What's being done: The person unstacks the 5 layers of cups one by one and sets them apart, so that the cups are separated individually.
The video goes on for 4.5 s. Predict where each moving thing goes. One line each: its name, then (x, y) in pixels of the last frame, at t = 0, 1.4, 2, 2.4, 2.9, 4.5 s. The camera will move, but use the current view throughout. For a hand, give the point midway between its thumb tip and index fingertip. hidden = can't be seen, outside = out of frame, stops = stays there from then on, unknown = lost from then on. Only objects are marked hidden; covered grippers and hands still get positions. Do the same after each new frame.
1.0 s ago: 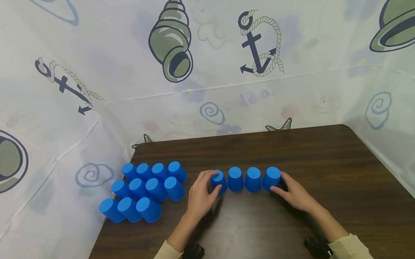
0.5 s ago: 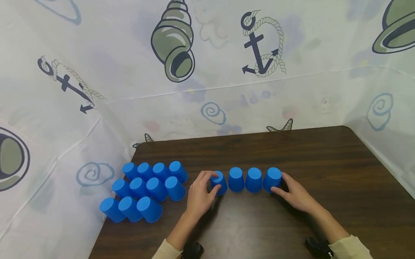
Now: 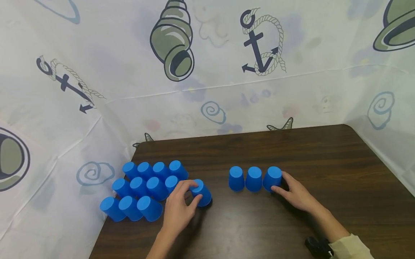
blue plastic cup: (201, 193) (170, 205) stops
blue plastic cup: (237, 178) (237, 178) (237, 178) (237, 178) (237, 178) (201, 184)
left hand: (195, 190) (164, 202) (162, 198) (199, 196) (228, 179) (197, 180)

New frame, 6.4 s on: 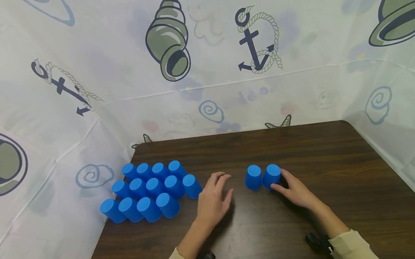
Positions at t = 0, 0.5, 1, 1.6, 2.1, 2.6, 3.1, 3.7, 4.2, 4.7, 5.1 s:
blue plastic cup: (254, 177) (254, 177) (254, 177) (252, 178) (223, 175) (198, 181) (190, 208) (186, 208) stops
blue plastic cup: (272, 176) (272, 176) (272, 176) (272, 176) (272, 176) (272, 176) (272, 176) (272, 176) (271, 176) (259, 172) (225, 171)
left hand: (226, 182) (247, 176) (251, 174) (248, 175) (218, 169) (191, 175) (185, 201) (182, 203) (179, 202) (179, 203) (179, 206)

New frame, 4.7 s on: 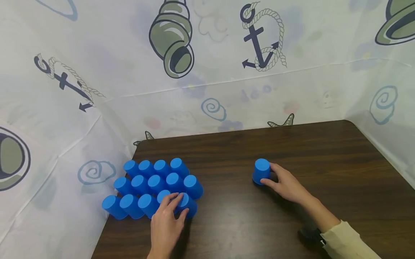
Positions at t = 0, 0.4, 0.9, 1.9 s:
blue plastic cup: (261, 171) (227, 169) (203, 166) (199, 167)
right hand: (256, 171) (223, 169) (200, 164) (195, 167)

